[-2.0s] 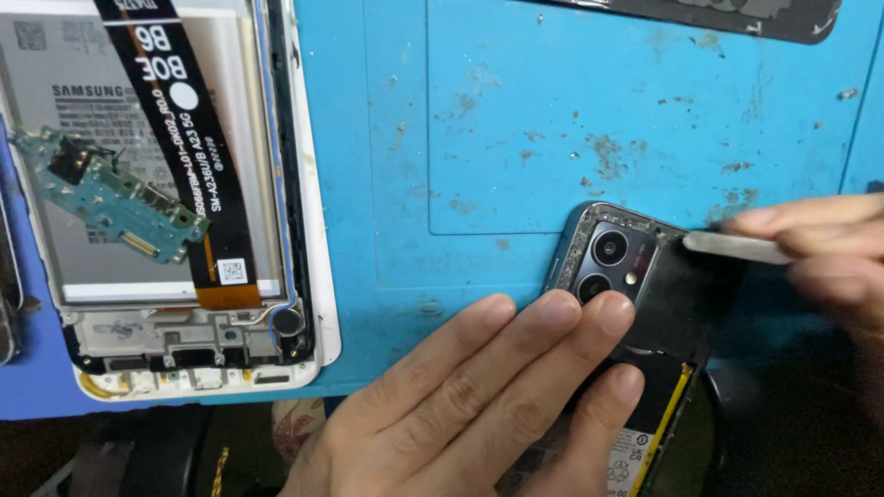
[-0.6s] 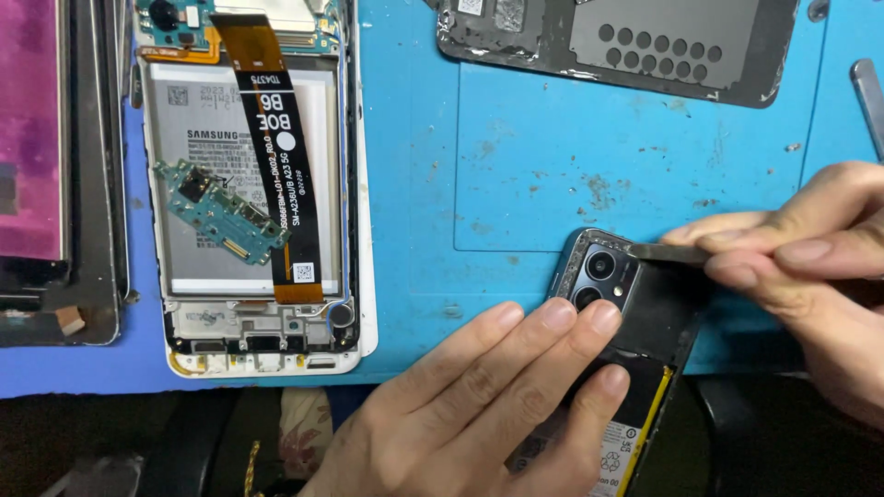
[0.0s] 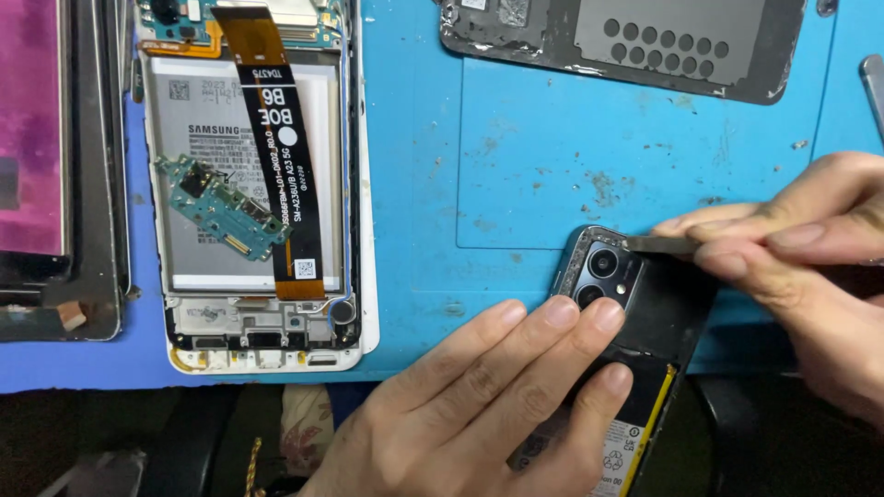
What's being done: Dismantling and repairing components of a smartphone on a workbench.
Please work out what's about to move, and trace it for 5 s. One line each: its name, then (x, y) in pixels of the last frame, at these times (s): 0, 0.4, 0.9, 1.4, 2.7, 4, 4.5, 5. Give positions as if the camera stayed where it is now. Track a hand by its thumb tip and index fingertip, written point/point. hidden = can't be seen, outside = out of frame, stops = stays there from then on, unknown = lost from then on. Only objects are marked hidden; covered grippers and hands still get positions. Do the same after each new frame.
black smartphone with exposed yellow-edged battery: (622, 367) (624, 364) (621, 364) (625, 368) (608, 406) (532, 390) (667, 455) (662, 370)
double-ended metal pry spatula: (698, 248) (711, 252) (704, 244) (723, 243) (635, 276) outside outside outside
left hand: (591, 392)/(595, 391) (595, 386)/(592, 391) (588, 381)/(597, 385) (595, 380)/(600, 387) (586, 409)/(604, 379) outside/(547, 490) outside (569, 444)/(649, 400)
right hand: (731, 265)/(779, 231) (752, 269)/(767, 241) (741, 262)/(792, 223) (768, 249)/(786, 231) (688, 251)/(667, 225) (853, 418)/(849, 433) outside/(858, 417) outside

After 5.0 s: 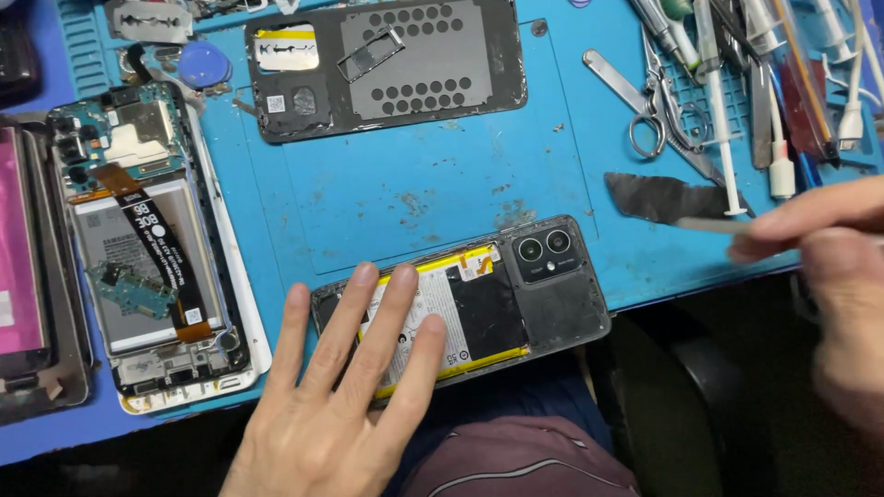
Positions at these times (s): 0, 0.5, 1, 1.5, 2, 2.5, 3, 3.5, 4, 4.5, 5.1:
black smartphone with exposed yellow-edged battery: (459, 311) (446, 288) stops
double-ended metal pry spatula: (753, 228) (690, 263) (669, 324) (670, 295) (662, 298) (664, 306) (664, 303) (669, 307) (664, 308) (671, 308) (674, 320)
left hand: (404, 387)/(436, 333) (521, 301)/(542, 255) (533, 292)/(545, 283) (538, 279)/(545, 285) stops
right hand: (847, 221)/(785, 216) (665, 262)/(699, 244) (667, 323)/(625, 316) (641, 339)/(643, 299) (638, 346)/(607, 296) (642, 338)/(618, 295) (627, 315)/(626, 284) (617, 311)/(627, 291) (612, 319)/(617, 282) (616, 279)/(633, 290) (631, 308)/(602, 283)

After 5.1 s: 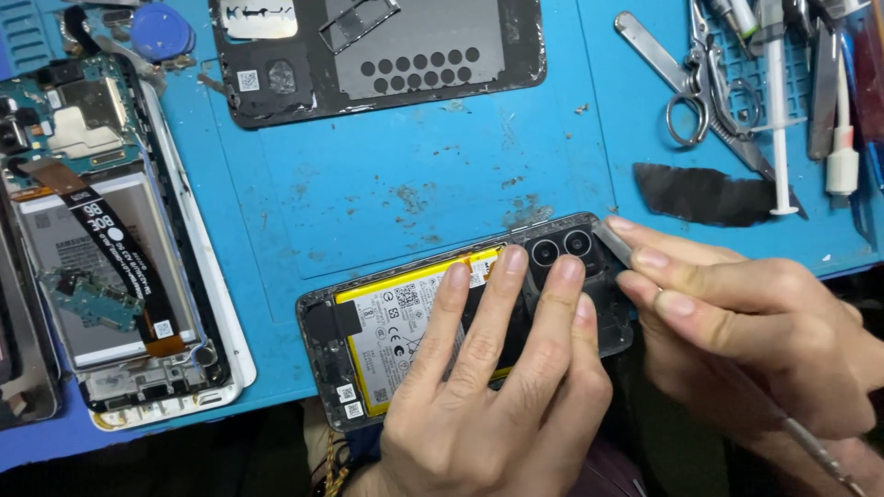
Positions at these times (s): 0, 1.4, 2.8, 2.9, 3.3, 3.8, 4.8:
black smartphone with exposed yellow-edged battery: (464, 320) (472, 320) (475, 352) (464, 341) (450, 293) (445, 311) (487, 363)
double-ended metal pry spatula: (718, 345) (744, 346) (618, 321) (598, 304) (597, 226) (581, 240) (766, 244)
left hand: (575, 310)/(582, 313) (580, 314)/(590, 310) (579, 355)/(577, 356) (567, 335)/(571, 342) (563, 273)/(556, 253) (561, 289)/(563, 282) (619, 365)/(616, 375)
right hand: (667, 327)/(634, 296) (659, 295)/(693, 319) (663, 286)/(633, 251) (648, 283)/(619, 236) (617, 239)/(608, 229) (625, 260)/(621, 259) (680, 290)/(645, 238)

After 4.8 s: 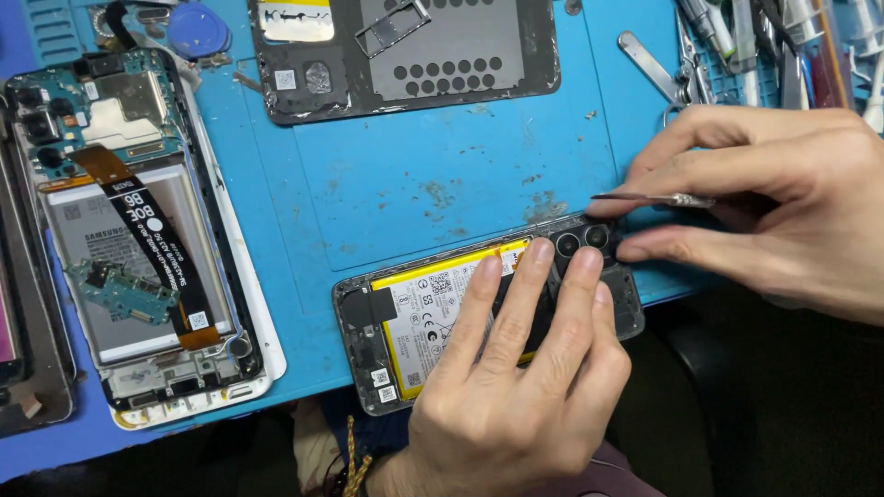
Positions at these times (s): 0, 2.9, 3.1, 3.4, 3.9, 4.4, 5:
black smartphone with exposed yellow-edged battery: (488, 312) (493, 275) (480, 280) (479, 300) (475, 296) (474, 298) (472, 286)
double-ended metal pry spatula: (702, 202) hidden hidden (775, 256) (698, 330) (681, 322) (789, 266)
left hand: (596, 304)/(594, 310) (601, 332)/(623, 311) (593, 343)/(612, 329) (584, 353)/(609, 341) (591, 328)/(614, 320) stops

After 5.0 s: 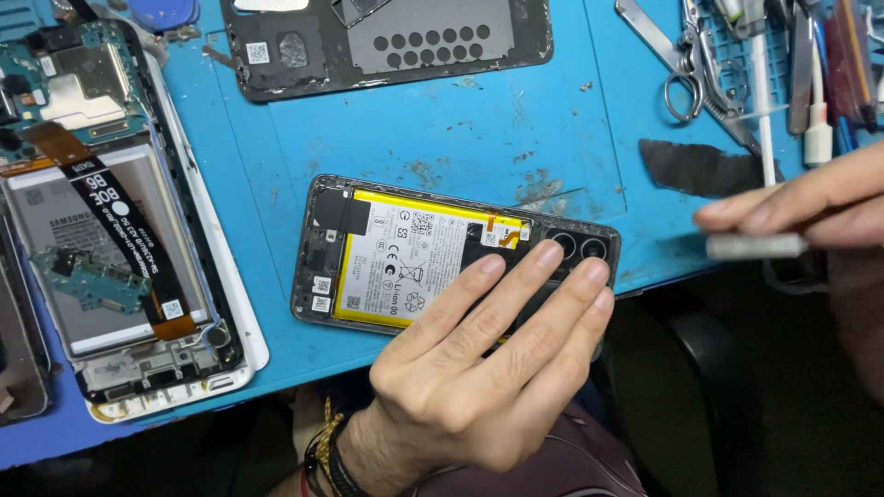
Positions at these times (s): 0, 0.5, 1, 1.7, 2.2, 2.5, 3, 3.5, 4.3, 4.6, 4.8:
double-ended metal pry spatula: (787, 246) (683, 283) (632, 317) (656, 226) (652, 202) (749, 140) (690, 213) (664, 289) (814, 330) (817, 325) (822, 319)
right hand: (856, 229)/(773, 222) (701, 256)/(639, 224) (689, 255)/(638, 235) (660, 253)/(656, 227) (676, 253)/(664, 237) (677, 210)/(659, 187) (637, 242)/(630, 235) (648, 260)/(645, 219) (765, 334)/(805, 361) (791, 325)/(804, 356) (862, 328)/(843, 342)

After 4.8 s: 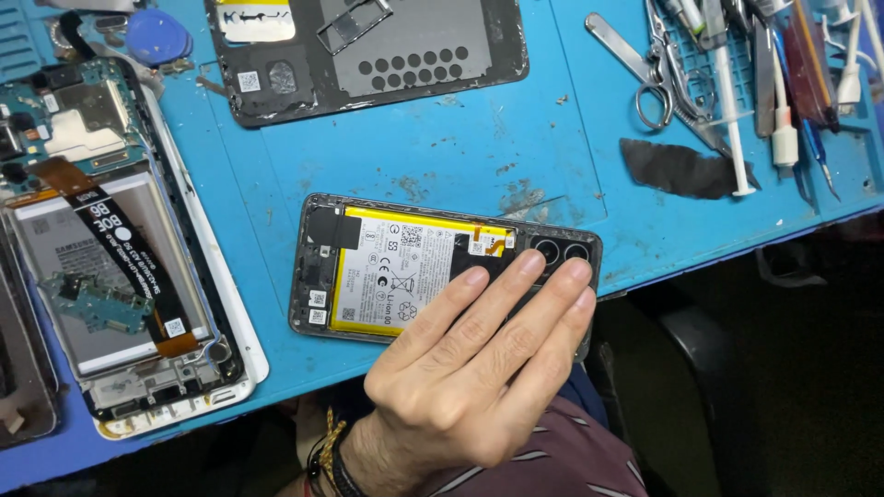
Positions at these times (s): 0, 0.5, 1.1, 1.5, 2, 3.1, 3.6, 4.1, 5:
black smartphone with exposed yellow-edged battery: (443, 280) (439, 277) (436, 270) (435, 269) (437, 268) (442, 268) (435, 271) (437, 269) (428, 270)
double-ended metal pry spatula: (804, 314) (814, 294) (649, 266) (631, 255) (638, 257) (635, 250) (681, 209) (728, 166) (618, 254)
left hand: (565, 305)/(583, 296) (589, 333)/(582, 303) (566, 298)/(573, 291) (569, 295)/(575, 292) (565, 294)/(575, 293) (568, 292)/(574, 290) (565, 300)/(574, 296) (565, 301)/(574, 289) (559, 295)/(570, 293)
right hand: (846, 322)/(829, 337) (772, 278)/(757, 244) (694, 294)/(648, 273) (672, 299)/(646, 280) (681, 274)/(649, 263) (672, 269)/(673, 267) unknown

